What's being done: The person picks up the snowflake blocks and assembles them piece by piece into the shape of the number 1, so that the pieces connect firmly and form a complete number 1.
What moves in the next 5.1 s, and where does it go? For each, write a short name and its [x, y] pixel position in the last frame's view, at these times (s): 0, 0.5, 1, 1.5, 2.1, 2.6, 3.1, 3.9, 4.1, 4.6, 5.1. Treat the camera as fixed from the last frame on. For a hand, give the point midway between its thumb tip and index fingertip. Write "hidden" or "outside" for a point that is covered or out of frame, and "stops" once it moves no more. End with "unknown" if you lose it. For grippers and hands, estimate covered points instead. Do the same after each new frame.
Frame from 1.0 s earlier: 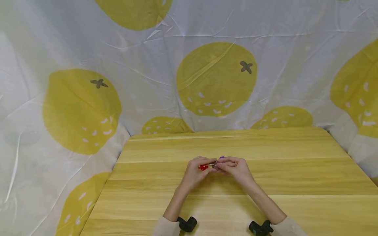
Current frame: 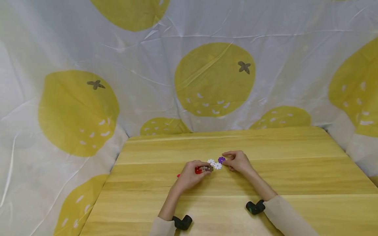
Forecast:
purple snowflake block: [221, 160] [223, 160] [219, 167] [218, 167] [217, 167] stops
right hand: [219, 160] [220, 161] [216, 166] stops

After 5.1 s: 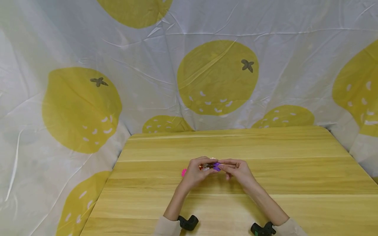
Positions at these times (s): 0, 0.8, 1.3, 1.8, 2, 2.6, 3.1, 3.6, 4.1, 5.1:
multicolored snowflake block chain: [201, 168] [194, 165] [194, 166] [195, 166] [197, 167] [198, 168] [198, 168] [198, 167] [198, 167] [201, 167]
brown snowflake block: [211, 166] [201, 164] [202, 164] [203, 166] stops
purple snowflake block: [217, 167] [207, 165] [208, 166] [209, 167] [210, 168] [212, 168] [212, 167] stops
left hand: [215, 167] [205, 166] [205, 167] [207, 168] [208, 168] [210, 169] [210, 168] [209, 168] [210, 168] [213, 167]
right hand: [216, 164] [217, 165] [215, 168] [218, 172] [218, 168] [217, 167] [215, 166] stops

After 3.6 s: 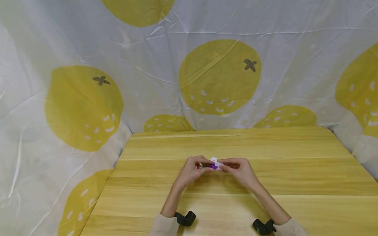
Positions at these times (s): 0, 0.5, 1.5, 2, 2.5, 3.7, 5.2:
brown snowflake block: [207, 166] [207, 166] [206, 166] [198, 165] [198, 166] [200, 166] [206, 161]
purple snowflake block: [213, 167] [213, 166] [212, 165] [203, 163] [204, 164] [205, 164] [212, 159]
white snowflake block: [219, 167] [219, 166] [217, 165] [210, 164] [210, 165] [211, 166] [218, 160]
white snowflake block: [214, 160] [214, 160] [214, 160] [214, 160] [214, 159] [219, 164] [224, 159]
right hand: [216, 165] [217, 165] [216, 164] [217, 160] [212, 160] [217, 164] [221, 157]

